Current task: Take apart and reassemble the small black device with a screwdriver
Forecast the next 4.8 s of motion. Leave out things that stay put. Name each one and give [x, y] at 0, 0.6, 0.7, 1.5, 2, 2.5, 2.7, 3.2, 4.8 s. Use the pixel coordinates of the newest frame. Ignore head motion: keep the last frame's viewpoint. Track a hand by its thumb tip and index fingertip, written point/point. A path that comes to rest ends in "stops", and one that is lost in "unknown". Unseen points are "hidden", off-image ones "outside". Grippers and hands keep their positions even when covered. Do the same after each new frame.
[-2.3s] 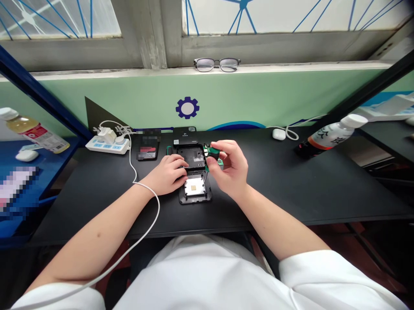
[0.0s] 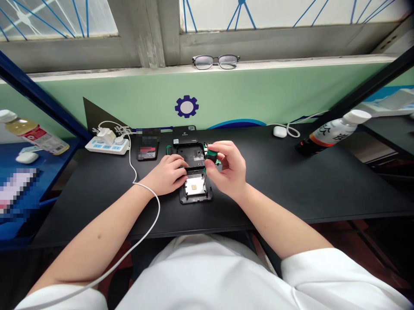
green and black screwdriver: [210, 160] [209, 160] [210, 160] [209, 158] [205, 158] [207, 157] [208, 156] [245, 160] [242, 163]
silver metal shield plate: [195, 186] [195, 186] [195, 186] [195, 186] [195, 186] [195, 186] [195, 186] [195, 186] [219, 180]
left hand: [186, 176]/[185, 178] [185, 177]/[186, 178] [185, 177]/[186, 178] [186, 176]/[185, 178] [188, 178]/[187, 179] [172, 157]/[175, 154] [166, 153]/[172, 147] [168, 157]/[176, 155] [182, 181]/[187, 171]
right hand: [207, 161]/[206, 150] [207, 161]/[207, 149] [207, 161]/[207, 150] [209, 159]/[211, 147] [209, 159]/[214, 145] [209, 158]/[213, 144] [210, 156]/[214, 143] [234, 143]/[232, 140] [231, 186]/[229, 186]

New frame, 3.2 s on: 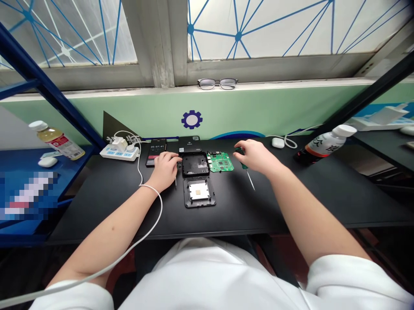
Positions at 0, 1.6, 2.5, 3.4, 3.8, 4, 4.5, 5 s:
silver metal shield plate: [199, 191] [222, 186] stops
green circuit board: [221, 162] [221, 162] [217, 162] [195, 164] stops
left hand: [175, 164]/[182, 162] [187, 186]/[191, 178] [185, 176]/[186, 170] [185, 175]/[186, 162] [185, 176]/[187, 162] [185, 176]/[188, 163] stops
right hand: [235, 152]/[233, 149] [233, 192]/[231, 192] [222, 171]/[224, 174] [196, 171]/[196, 173] [193, 173]/[193, 174] stops

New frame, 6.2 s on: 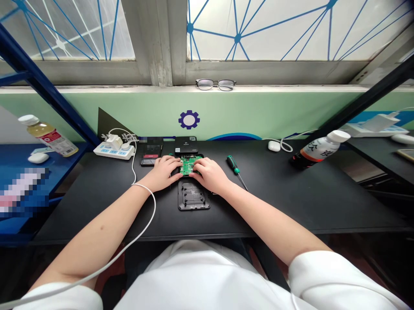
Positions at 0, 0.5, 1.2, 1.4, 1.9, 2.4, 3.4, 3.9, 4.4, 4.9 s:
green and black screwdriver: [235, 168] [235, 168] [235, 168] [235, 168] [235, 168] [235, 168] [232, 162] [214, 155] [195, 166] [194, 165]
silver metal shield plate: [219, 188] [219, 188] [217, 184] [218, 184] [195, 191] stops
left hand: [181, 174]/[183, 166] [181, 174]/[182, 167] [184, 200]/[190, 175] [184, 200]/[190, 174] [183, 200]/[189, 175] [183, 196]/[187, 172] [174, 170]/[176, 167] stops
right hand: [190, 174]/[193, 173] [202, 173]/[209, 176] [220, 196]/[218, 181] [220, 194]/[216, 181] [192, 202]/[192, 189] [191, 207]/[194, 192] [226, 164]/[230, 154] [216, 150]/[219, 147] [194, 170]/[193, 162] [194, 170]/[192, 161]

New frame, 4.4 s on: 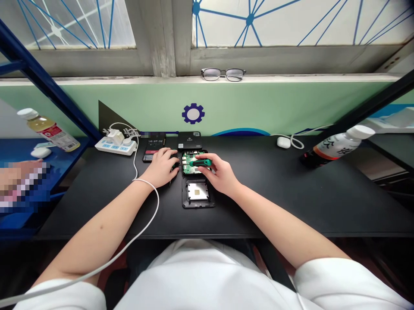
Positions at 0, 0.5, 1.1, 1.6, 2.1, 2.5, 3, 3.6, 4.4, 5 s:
green and black screwdriver: [199, 163] [200, 162] [205, 158] [206, 158] [209, 159] hidden hidden hidden hidden hidden
left hand: [176, 167]/[179, 162] [176, 167]/[179, 162] [176, 162]/[178, 163] [177, 162]/[180, 163] [185, 173]/[186, 176] [188, 184]/[190, 186] [190, 183]/[191, 185] [176, 164]/[180, 163] [174, 165]/[178, 159] [174, 165]/[175, 167]
right hand: [198, 167]/[197, 159] [197, 167]/[196, 158] [203, 163]/[204, 153] [205, 162]/[207, 152] [210, 160]/[214, 145] [197, 163]/[187, 144] [185, 172]/[183, 155] [196, 167]/[205, 159] [201, 165]/[204, 159] [204, 167]/[195, 154]

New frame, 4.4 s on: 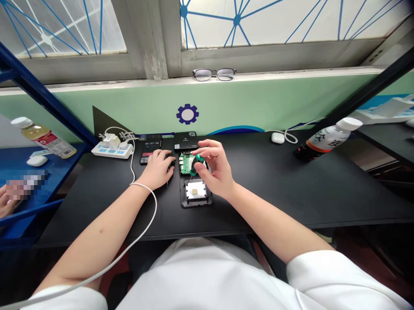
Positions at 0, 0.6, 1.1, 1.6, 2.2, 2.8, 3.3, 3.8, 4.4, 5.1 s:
green and black screwdriver: [196, 165] [194, 167] [194, 166] [193, 167] [193, 168] [193, 167] [192, 167] [204, 154] [199, 161] [188, 178]
left hand: [171, 166]/[175, 160] [171, 166]/[173, 168] [173, 168]/[175, 170] [178, 167]/[178, 172] [178, 170]/[181, 171] [183, 174]/[182, 176] [182, 172]/[184, 174] [182, 172]/[184, 176] [187, 180]/[186, 185] [188, 197]/[190, 198]
right hand: [196, 165]/[199, 158] [199, 166]/[189, 154] [193, 170]/[197, 162] [202, 163]/[190, 154] [197, 167]/[196, 162] [201, 162]/[191, 150] [193, 171]/[191, 158] [207, 158]/[216, 143] [203, 166]/[206, 148] [192, 182]/[187, 166]

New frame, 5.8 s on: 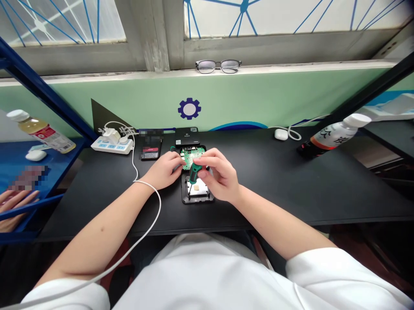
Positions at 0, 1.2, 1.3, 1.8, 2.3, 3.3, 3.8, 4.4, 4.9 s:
green and black screwdriver: [193, 176] [200, 171] [200, 172] [194, 177] [194, 175] [194, 173] [191, 175] [214, 147] [213, 147]
left hand: [181, 167]/[186, 168] [173, 162]/[177, 157] [173, 162]/[177, 159] [174, 161]/[176, 163] [174, 159]/[176, 161] [184, 168]/[185, 170] [183, 167]/[184, 168] [187, 169]/[187, 173] [190, 172]/[188, 176]
right hand: [199, 174]/[192, 164] [195, 178]/[202, 170] [194, 181]/[202, 171] [203, 171]/[191, 167] [194, 183]/[196, 171] [190, 184]/[194, 171] [190, 184]/[188, 170] [212, 151]/[226, 133] [213, 152]/[226, 132]

